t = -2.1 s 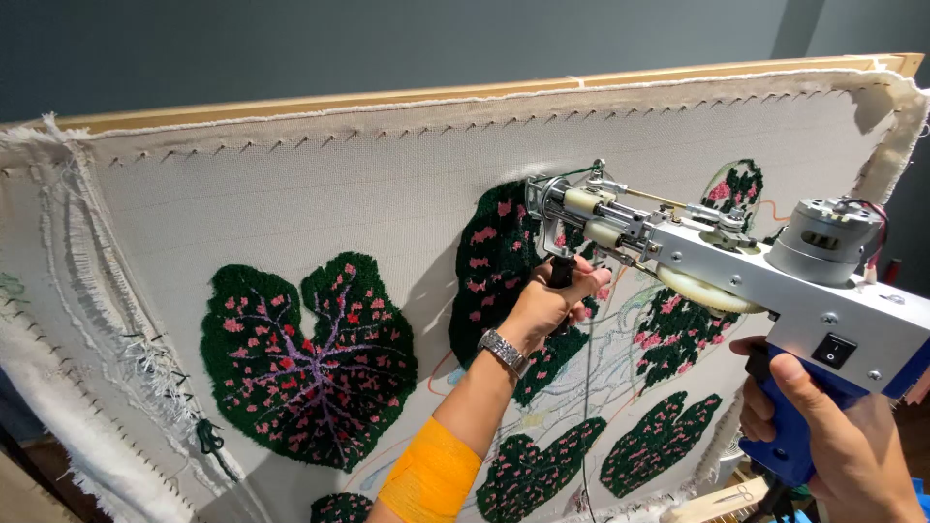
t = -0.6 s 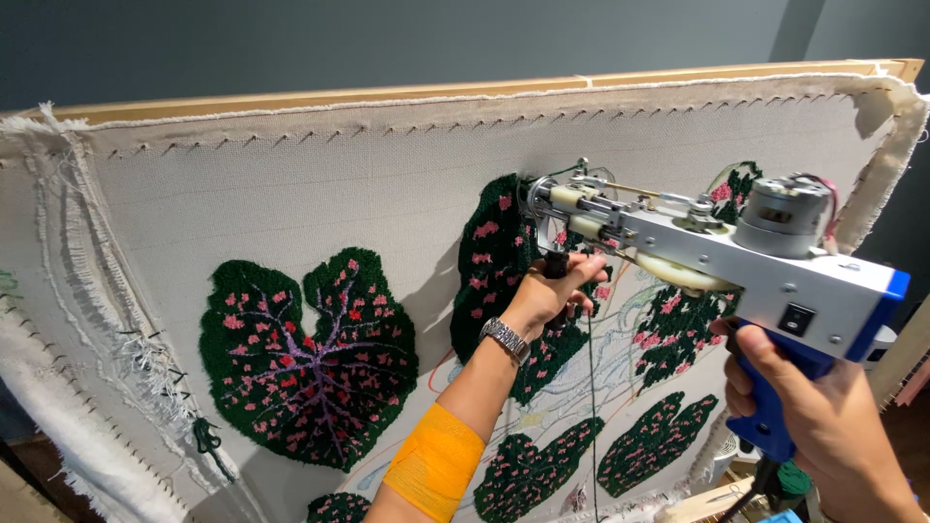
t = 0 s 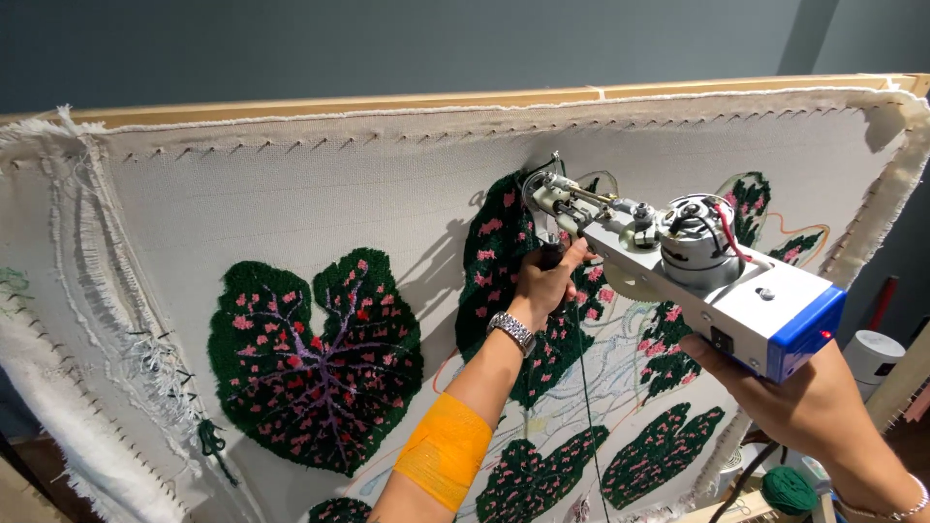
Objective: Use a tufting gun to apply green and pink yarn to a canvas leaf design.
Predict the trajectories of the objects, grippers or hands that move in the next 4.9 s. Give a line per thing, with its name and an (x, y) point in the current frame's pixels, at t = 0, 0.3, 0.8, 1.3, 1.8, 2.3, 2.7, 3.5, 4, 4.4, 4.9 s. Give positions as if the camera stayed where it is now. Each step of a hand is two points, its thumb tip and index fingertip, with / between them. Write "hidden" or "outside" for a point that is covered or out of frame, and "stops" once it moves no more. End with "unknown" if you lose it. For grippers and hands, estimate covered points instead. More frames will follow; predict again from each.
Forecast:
white and blue tufting gun: (683, 283) (677, 283) (710, 269) (777, 274) (804, 296) (788, 350) (801, 382) (824, 472) (842, 487) (812, 476) (770, 445)
left hand: (584, 242)/(595, 258) (575, 239)/(582, 245) (571, 258)/(578, 236) (600, 275)/(607, 284) (608, 280)/(581, 292) (516, 190)/(512, 183) (511, 225)/(503, 241) (650, 430)/(655, 435) (661, 443)/(656, 449) (642, 425)/(647, 435) (619, 387)/(619, 399)
right hand: (684, 348)/(708, 331) (674, 344)/(693, 337) (727, 335)/(720, 323) (833, 357)/(773, 351) (858, 388)/(787, 375) (844, 431)/(780, 420) (872, 470)/(794, 449) outside outside outside outside/(777, 496)

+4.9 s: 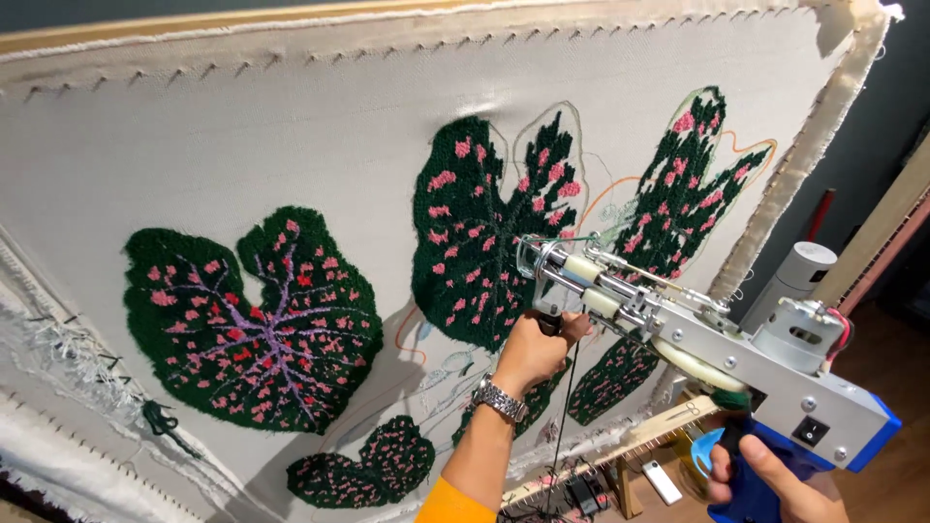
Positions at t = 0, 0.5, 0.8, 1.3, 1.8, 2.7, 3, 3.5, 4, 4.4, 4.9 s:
white and blue tufting gun: (729, 363) (731, 280) (730, 261) (711, 251) (654, 241) (669, 224) (688, 224) (750, 238) (725, 236) (715, 233) (669, 233)
left hand: (587, 320)/(586, 331) (586, 242)/(591, 252) (582, 231)/(589, 242) (575, 228)/(582, 238) (544, 207)/(551, 220) (549, 182)/(552, 198) (559, 202)/(560, 197) (601, 223)/(601, 233) (590, 238)/(592, 246) (588, 232)/(587, 247) (559, 210)/(559, 215)
right hand: (747, 441)/(730, 406) (744, 362)/(723, 347) (742, 340)/(721, 332) (723, 330)/(713, 321) (652, 313)/(651, 311) (668, 294)/(664, 290) (687, 297)/(666, 292) (761, 326)/(729, 316) (742, 317)/(717, 307) (728, 312)/(704, 302) (671, 306)/(662, 305)

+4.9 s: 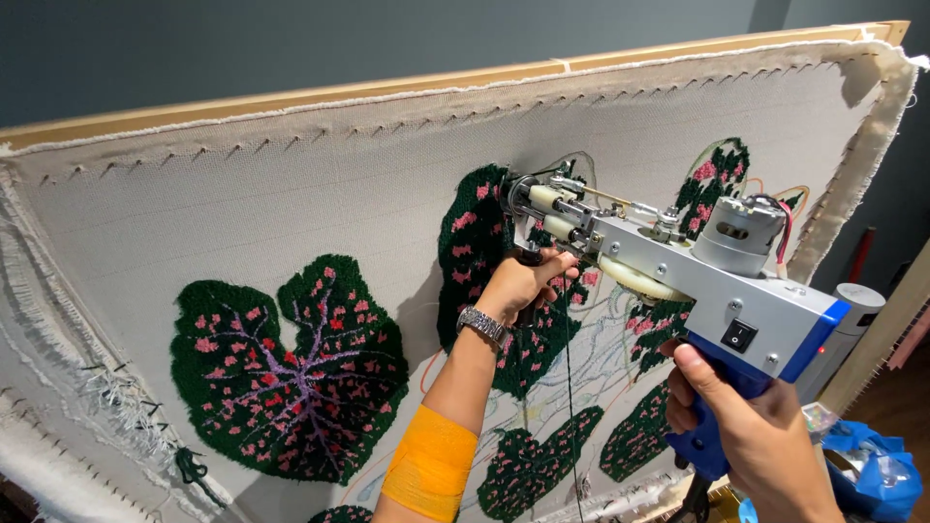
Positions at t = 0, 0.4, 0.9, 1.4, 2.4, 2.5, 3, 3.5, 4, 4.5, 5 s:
white and blue tufting gun: (680, 279) (694, 288) (735, 297) (728, 290) (671, 276) (675, 276) (690, 273) (766, 290) (738, 302) (712, 293) (661, 287)
left hand: (571, 258)/(572, 263) (576, 265)/(575, 276) (602, 278)/(599, 280) (600, 275)/(599, 274) (566, 244)/(570, 252) (566, 239)/(568, 249) (572, 244)/(570, 249) (613, 273)/(618, 277) (612, 300)/(606, 301) (600, 286)/(603, 291) (566, 256)/(566, 266)
right hand: (683, 354)/(675, 352) (695, 367)/(680, 357) (756, 390)/(738, 375) (743, 378)/(732, 365) (687, 361)/(681, 347) (686, 354)/(679, 341) (694, 356)/(685, 335) (783, 390)/(750, 366) (762, 397)/(744, 378) (734, 381)/(716, 364) (678, 374)/(676, 351)

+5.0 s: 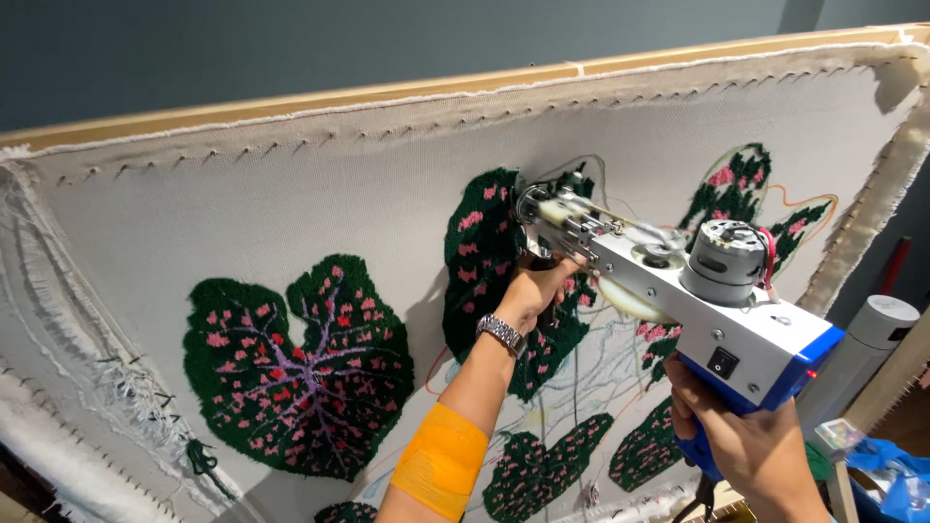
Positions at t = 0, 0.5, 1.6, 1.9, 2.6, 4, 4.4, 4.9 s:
white and blue tufting gun: (671, 296) (671, 294) (728, 292) (807, 331) (822, 351) (798, 351) (799, 348) (780, 345)
left hand: (575, 261)/(576, 271) (576, 250)/(576, 260) (594, 268)/(603, 270) (633, 290)/(641, 298) (511, 205)/(506, 199) (535, 242)/(516, 250) (506, 220)/(499, 217) (528, 255)/(516, 243)
right hand: (685, 388)/(684, 364) (675, 366)/(674, 351) (743, 381)/(722, 356) (821, 428)/(794, 397) (837, 450)/(805, 425) (829, 453)/(795, 429) (827, 451)/(791, 419) (810, 442)/(778, 414)

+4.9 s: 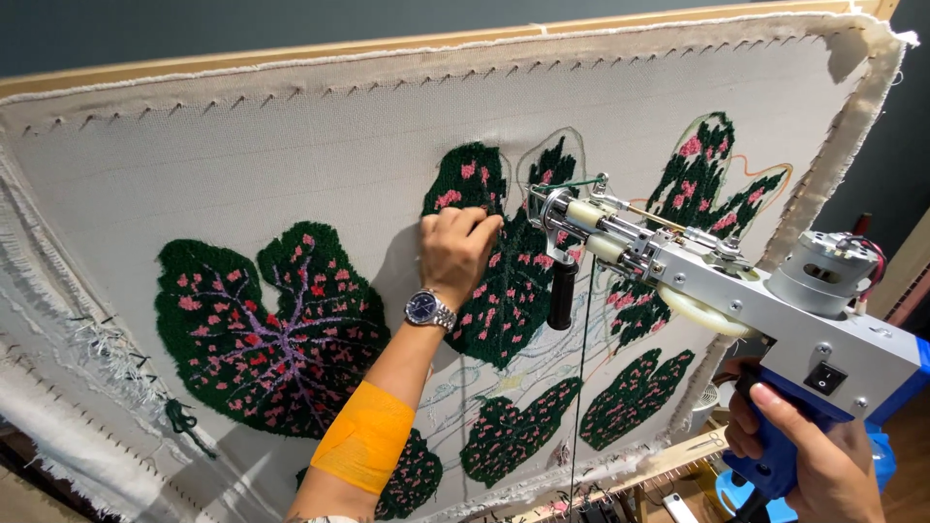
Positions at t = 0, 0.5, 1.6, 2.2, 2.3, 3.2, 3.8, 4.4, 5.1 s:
white and blue tufting gun: (737, 307) (740, 310) (732, 307) (720, 283) (719, 282) (661, 260) (665, 258) (662, 253) (744, 271)
left hand: (506, 226)/(494, 214) (487, 232)/(470, 216) (568, 280)/(557, 245) (592, 271)/(586, 276) (593, 272)/(584, 274) (562, 232)/(568, 245) (562, 225)/(560, 237) (560, 205)/(552, 228) (608, 250)/(608, 248)
right hand: (759, 392)/(733, 369) (760, 398)/(735, 373) (754, 391)/(725, 370) (742, 367)/(715, 344) (743, 367)/(716, 344) (661, 330)/(667, 327) (667, 327)/(662, 319) (663, 312)/(667, 316) (760, 361)/(740, 337)

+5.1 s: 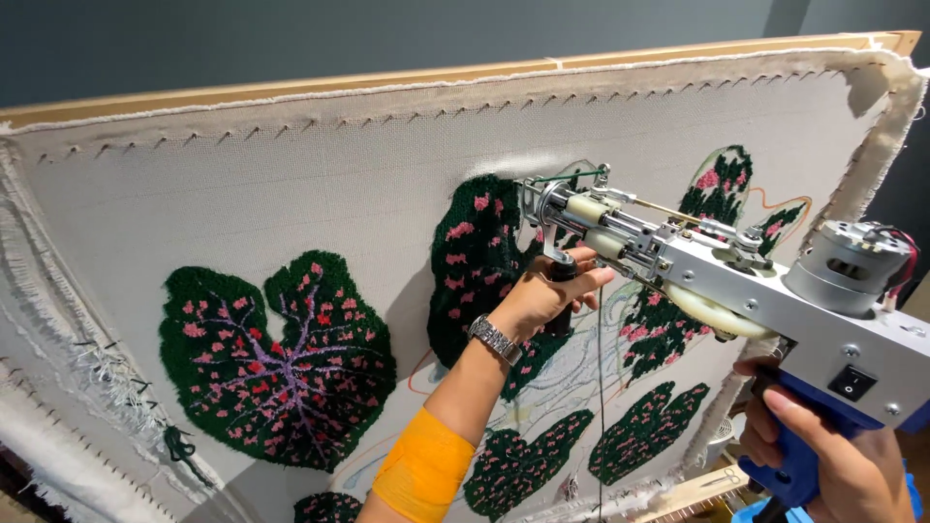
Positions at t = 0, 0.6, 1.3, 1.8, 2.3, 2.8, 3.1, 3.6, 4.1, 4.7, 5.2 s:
white and blue tufting gun: (753, 302) (743, 309) (673, 298) (671, 294) (679, 280) (764, 321) (737, 339) (516, 400) (490, 408) (495, 419) (491, 418)
left hand: (610, 278)/(610, 276) (603, 303)/(605, 309) (576, 268)/(579, 280) (570, 256)/(574, 270) (567, 243)/(572, 248) (606, 279)/(618, 285) (578, 320)/(584, 319) (409, 430)/(406, 436) (394, 448)/(377, 450) (403, 444)/(395, 449) (401, 448)/(392, 441)
right hand: (773, 400)/(751, 373) (765, 406)/(748, 381) (678, 380)/(678, 353) (666, 368)/(672, 363) (678, 358)/(680, 339) (784, 418)/(758, 388) (790, 422)/(739, 397) (547, 243)/(548, 227) (518, 214)/(522, 217) (517, 225)/(525, 228) (517, 217)/(522, 209)

